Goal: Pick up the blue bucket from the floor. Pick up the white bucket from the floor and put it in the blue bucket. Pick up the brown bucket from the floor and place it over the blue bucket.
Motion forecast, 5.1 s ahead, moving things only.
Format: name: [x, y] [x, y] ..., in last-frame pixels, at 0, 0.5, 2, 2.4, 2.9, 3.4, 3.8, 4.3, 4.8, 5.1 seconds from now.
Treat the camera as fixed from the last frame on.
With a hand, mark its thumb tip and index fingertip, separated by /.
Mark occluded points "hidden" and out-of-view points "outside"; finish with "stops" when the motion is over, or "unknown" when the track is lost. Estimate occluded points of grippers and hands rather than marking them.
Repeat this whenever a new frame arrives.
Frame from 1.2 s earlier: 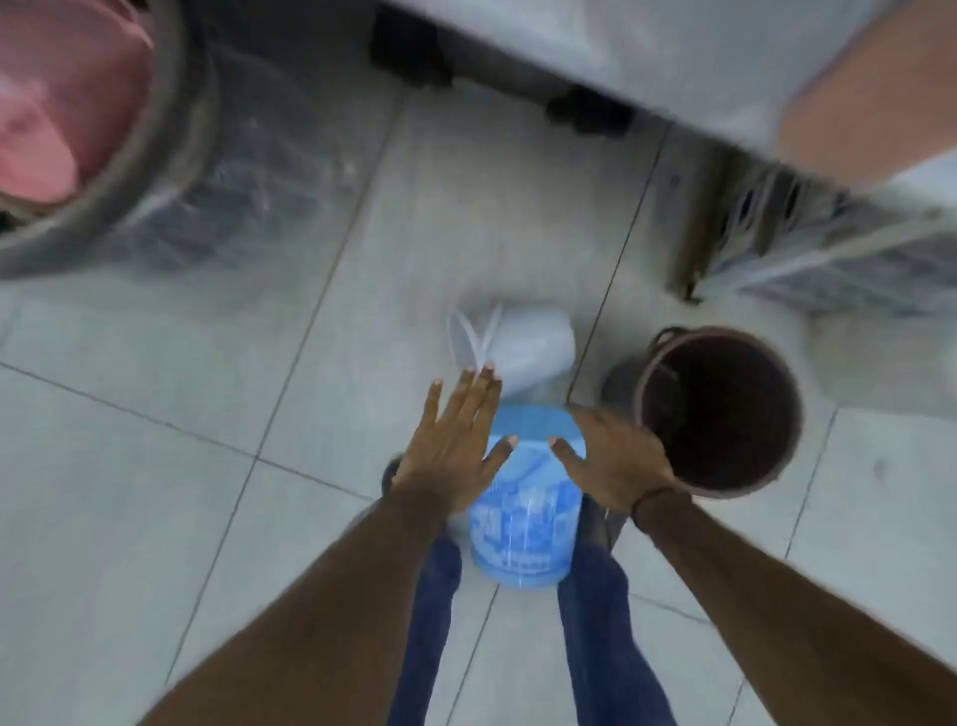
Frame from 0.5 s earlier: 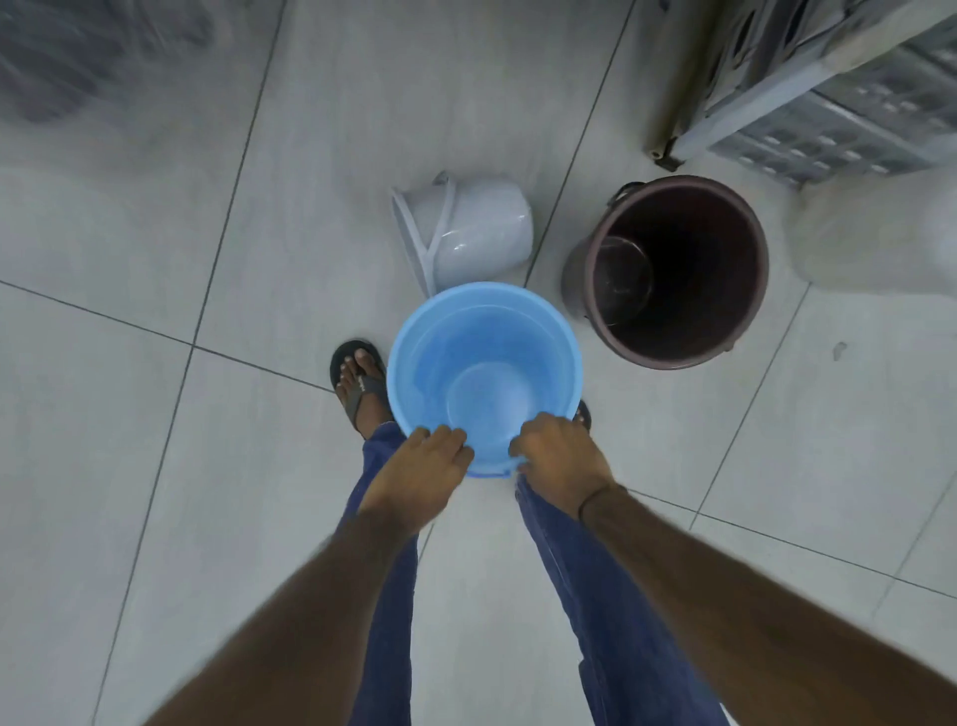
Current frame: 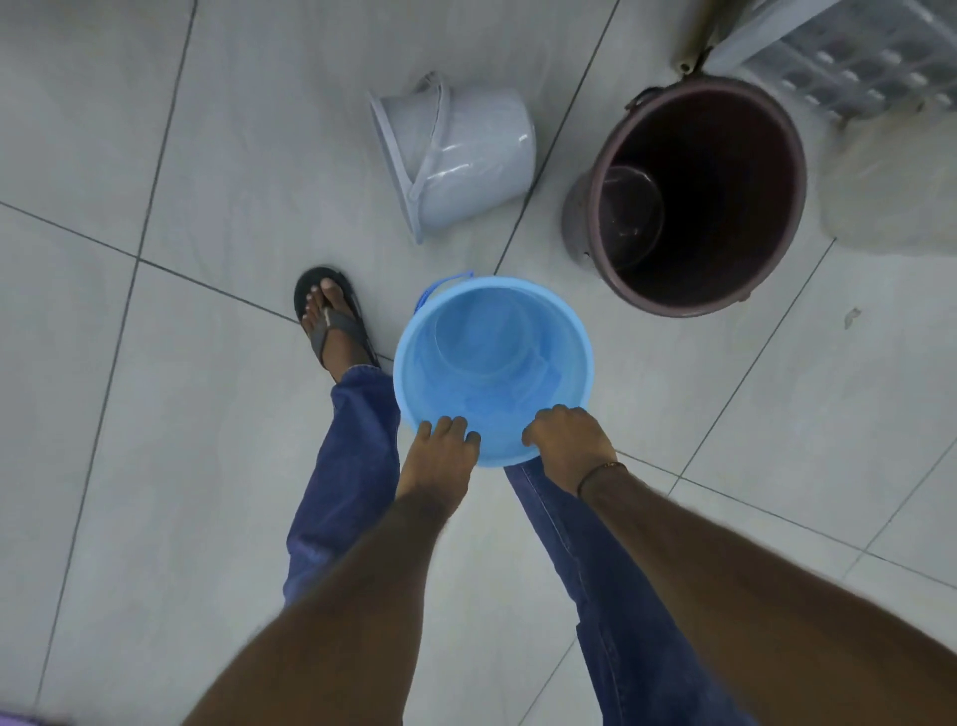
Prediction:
blue plastic bucket: [492, 370] [500, 400] [500, 400] [500, 400] [500, 400] [500, 400] [487, 365] [530, 339] [750, 233] [654, 248]
small white bucket: [456, 156] [456, 156] [401, 211] [428, 192] [508, 331] [480, 368] [473, 370] [507, 333] [693, 246] [622, 260]
left hand: [453, 463]/[460, 450] [404, 247]/[398, 241] [326, 198]/[289, 167] [300, 158]/[299, 154] [408, 369]/[405, 350] [420, 392]/[404, 371] [461, 328]/[462, 277] [532, 263]/[481, 169] [844, 112]/[787, 49] [691, 171]/[653, 137]
right hand: [556, 441]/[532, 435] [491, 166]/[466, 166] [441, 176]/[458, 155] [514, 160]/[516, 152] [669, 380]/[675, 354] [565, 387]/[575, 365] [558, 377]/[582, 377] [793, 364]/[846, 333] outside [824, 192]/[846, 164]

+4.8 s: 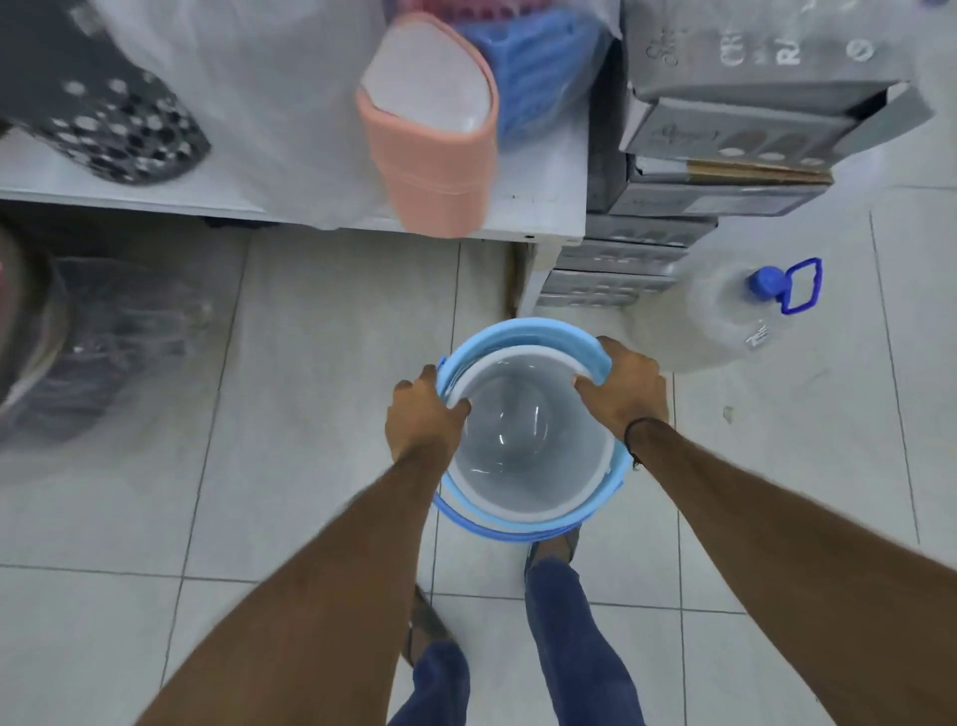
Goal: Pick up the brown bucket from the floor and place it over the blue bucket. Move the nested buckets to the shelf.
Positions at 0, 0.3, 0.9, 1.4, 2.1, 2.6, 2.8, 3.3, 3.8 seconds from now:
blue plastic bucket: [532, 425] [521, 431] [505, 434] [178, 366] hidden outside outside outside outside
small white bucket: [528, 433] [522, 432] [501, 433] [101, 380] hidden outside outside outside outside
dark brown bucket: [514, 412] [514, 412] [500, 425] [130, 411] hidden outside outside outside outside
left hand: [469, 401]/[441, 383] [479, 408]/[454, 397] [455, 412]/[431, 409] outside unknown
right hand: [577, 376]/[591, 352] [559, 389]/[567, 368] [531, 394]/[555, 401] [139, 244]/[274, 265] unknown

